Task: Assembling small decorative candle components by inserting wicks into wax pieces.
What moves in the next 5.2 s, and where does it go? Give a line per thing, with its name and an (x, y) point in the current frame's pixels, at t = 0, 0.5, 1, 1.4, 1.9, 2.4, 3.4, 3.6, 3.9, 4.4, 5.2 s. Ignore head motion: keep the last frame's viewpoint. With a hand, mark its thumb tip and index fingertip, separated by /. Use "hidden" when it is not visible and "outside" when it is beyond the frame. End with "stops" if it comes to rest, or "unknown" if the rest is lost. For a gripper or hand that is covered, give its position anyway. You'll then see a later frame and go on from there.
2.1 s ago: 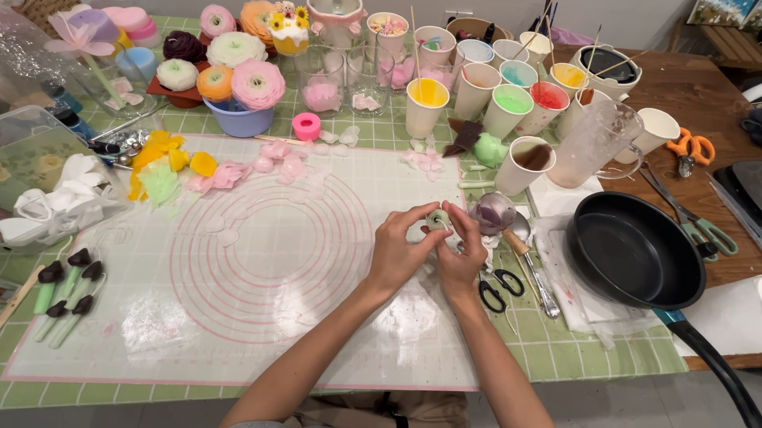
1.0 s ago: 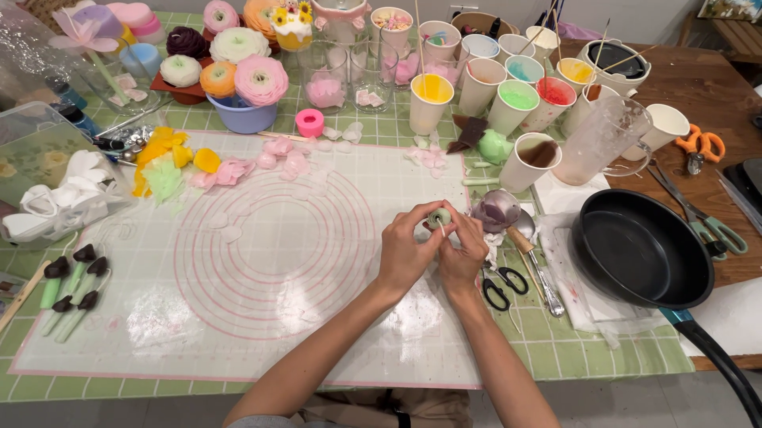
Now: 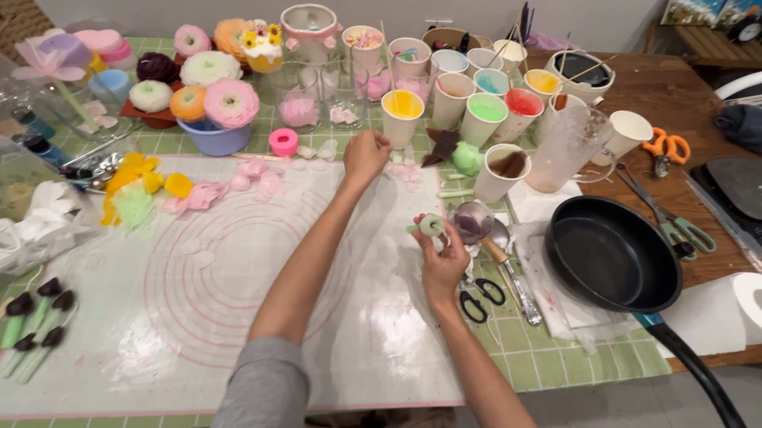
green wax flower bud with wick: (431, 225) (431, 226) (428, 223) (421, 217) (417, 217) (421, 214) (404, 228) (403, 230) (397, 235) stops
thin pale wax petal: hidden (385, 142) hidden hidden hidden (602, 212) (396, 224) (393, 226) (389, 231) hidden hidden
left hand: (390, 149)/(387, 146) (387, 145)/(384, 142) (506, 150)/(516, 144) (594, 218)/(604, 217) (581, 241)/(587, 243) (598, 204)/(611, 198) (402, 215)/(411, 207) (398, 215)/(410, 207) (393, 219)/(406, 210) (389, 225)/(403, 213) (388, 231)/(398, 226)
right hand: (417, 231)/(430, 216) (416, 232)/(431, 214) (418, 232)/(431, 211) (418, 224)/(415, 215) (415, 227)/(415, 214) (413, 230)/(426, 212) (400, 238)/(415, 208) (395, 242)/(406, 214) (392, 246)/(402, 223) (388, 250)/(398, 231) (391, 247)/(403, 226)

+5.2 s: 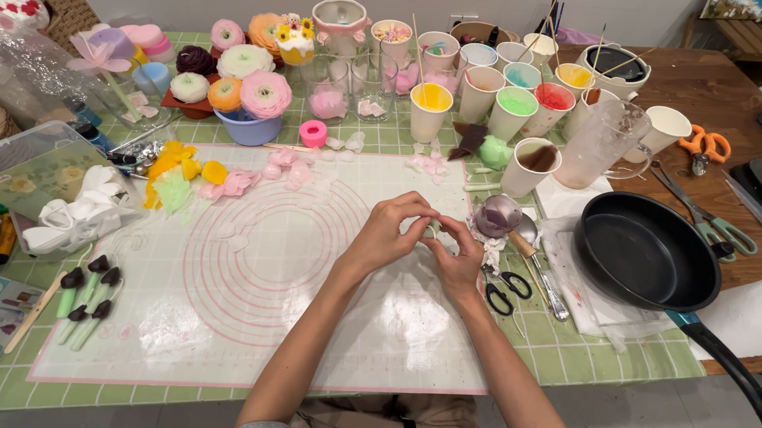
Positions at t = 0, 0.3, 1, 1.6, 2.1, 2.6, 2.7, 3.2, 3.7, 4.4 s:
green wax flower bud with wick: (431, 226) (431, 226) (430, 222) (424, 222) (435, 218) (437, 211) stops
left hand: (427, 220)/(437, 216) (423, 221)/(432, 218) (417, 210)/(428, 203) (416, 168)/(414, 164) (412, 142)/(419, 132) (591, 182)/(600, 178) (615, 204)/(620, 201) (605, 232)/(610, 228) (623, 231)/(623, 226) (603, 237)/(608, 228)
right hand: (425, 238)/(438, 217) (427, 240)/(437, 220) (423, 234)/(435, 208) (416, 234)/(425, 207) (424, 229)/(438, 205) (429, 228)/(445, 202) (429, 223)/(445, 196) stops

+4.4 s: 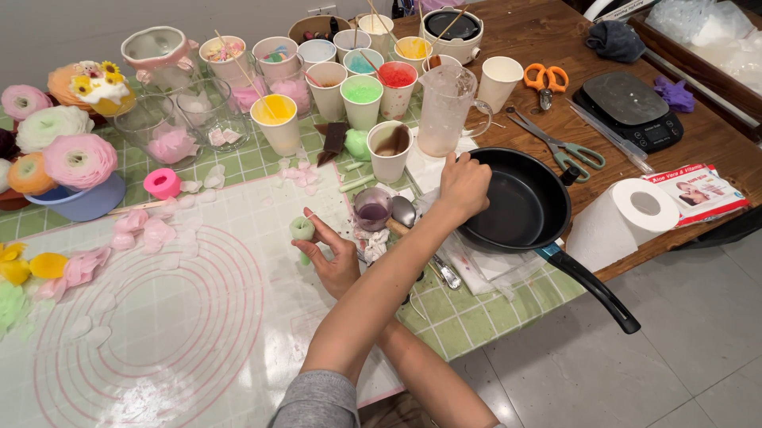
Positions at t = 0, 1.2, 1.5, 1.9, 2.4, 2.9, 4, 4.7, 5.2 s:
green wax flower bud with wick: (302, 228) (298, 234) (285, 245) (279, 254) (284, 253) (287, 253) (292, 244) (278, 243) (304, 233)
thin pale wax petal: hidden (266, 206) (274, 236) (268, 248) hidden hidden hidden hidden hidden
left hand: (476, 196)/(477, 187) (258, 211)/(255, 207) (266, 238)/(264, 233) (259, 252)/(262, 246) (262, 258)/(274, 240) (267, 254)/(278, 241) (288, 263)/(272, 227) (286, 258)/(269, 222) (270, 230)/(279, 195)
right hand: (298, 244)/(307, 209) (291, 249)/(302, 221) (284, 259)/(291, 217) (276, 268)/(280, 227) (283, 263)/(287, 235) (287, 262)/(288, 237) (300, 252)/(296, 228) (283, 261)/(283, 225) (298, 246)/(302, 224)

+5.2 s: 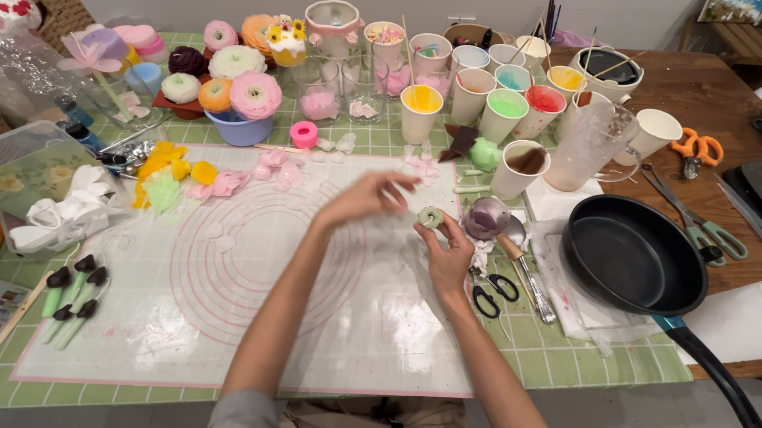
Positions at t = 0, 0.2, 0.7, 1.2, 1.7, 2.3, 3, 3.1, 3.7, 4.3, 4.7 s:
green wax flower bud with wick: (430, 218) (428, 216) (427, 216) (430, 206) (420, 209) (434, 209) (424, 220) (422, 221) (417, 227) (411, 231) (415, 225)
thin pale wax petal: hidden hidden hidden (587, 210) (594, 199) (603, 185) (419, 209) (417, 210) (408, 223) hidden hidden
left hand: (400, 206)/(418, 177) (390, 154)/(391, 152) (393, 151)/(394, 148) (587, 197)/(588, 196) (594, 242)/(600, 235) (610, 176)/(613, 173) (417, 206)/(417, 204) (417, 208)/(418, 204) (412, 216)/(416, 212) (404, 219)/(409, 217) (401, 210)/(411, 204)
right hand: (421, 227)/(431, 210) (419, 227)/(429, 210) (414, 226)/(427, 209) (427, 215)/(424, 207) (417, 223)/(423, 205) (426, 222)/(440, 202) (420, 231)/(430, 212) (418, 233)/(430, 213) (410, 240)/(419, 209) (409, 241)/(415, 219) (413, 235)/(434, 202)

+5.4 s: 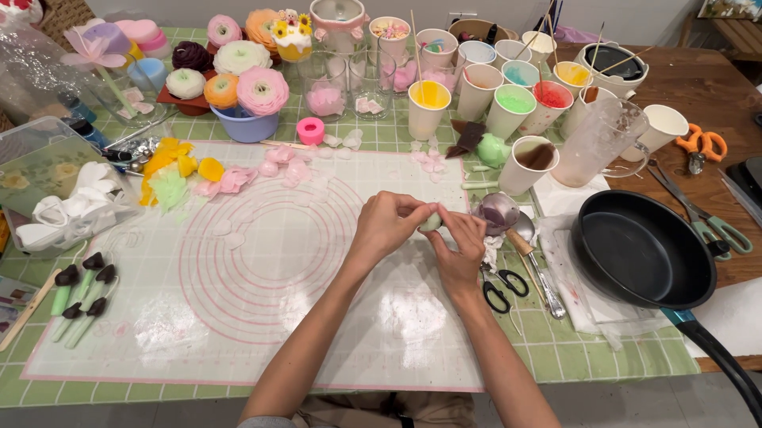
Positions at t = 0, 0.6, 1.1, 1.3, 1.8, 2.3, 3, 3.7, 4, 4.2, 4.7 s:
green wax flower bud with wick: (430, 221) (430, 219) (430, 217) (433, 215) (433, 214) (435, 213) (440, 205) (426, 210) (426, 207) (441, 209) (424, 218)
thin pale wax petal: hidden hidden hidden hidden hidden hidden (614, 225) (620, 216) (623, 212) (563, 205) (416, 188)
left hand: (433, 209)/(426, 210) (431, 166)/(437, 162) (405, 139)/(411, 136) (411, 136)/(412, 131) (408, 151)/(414, 144) (402, 144)/(406, 140) (602, 224)/(625, 219) (605, 244)/(619, 238) (617, 197)/(637, 188) (542, 125)/(562, 103) (409, 189)/(417, 173)
right hand: (427, 230)/(438, 207) (419, 230)/(431, 207) (418, 230)/(431, 204) (422, 228)/(432, 205) (424, 227)/(431, 208) (425, 226)/(431, 209) (438, 218)/(429, 210) (427, 224)/(424, 207) (423, 224)/(428, 204) (434, 221)/(441, 204) (422, 231)/(437, 204)

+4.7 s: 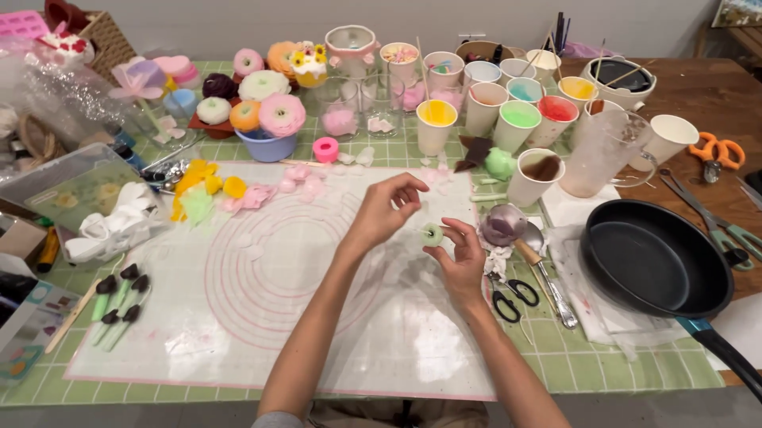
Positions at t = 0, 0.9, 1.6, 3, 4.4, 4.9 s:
green wax flower bud with wick: (431, 234) (414, 244) (415, 242) (436, 230) (421, 236) (416, 236)
thin pale wax petal: (421, 204) (407, 234) hidden hidden hidden hidden
left hand: (414, 205)/(422, 190) (406, 233)/(417, 217) (408, 232)/(412, 215) (420, 230)/(431, 221) (433, 177)/(435, 172) (424, 165)/(425, 161)
right hand: (428, 247)/(444, 220) (416, 258)/(420, 229) (416, 253)/(421, 230) (435, 242)/(447, 224) (432, 248)/(412, 236) (428, 245)/(411, 233)

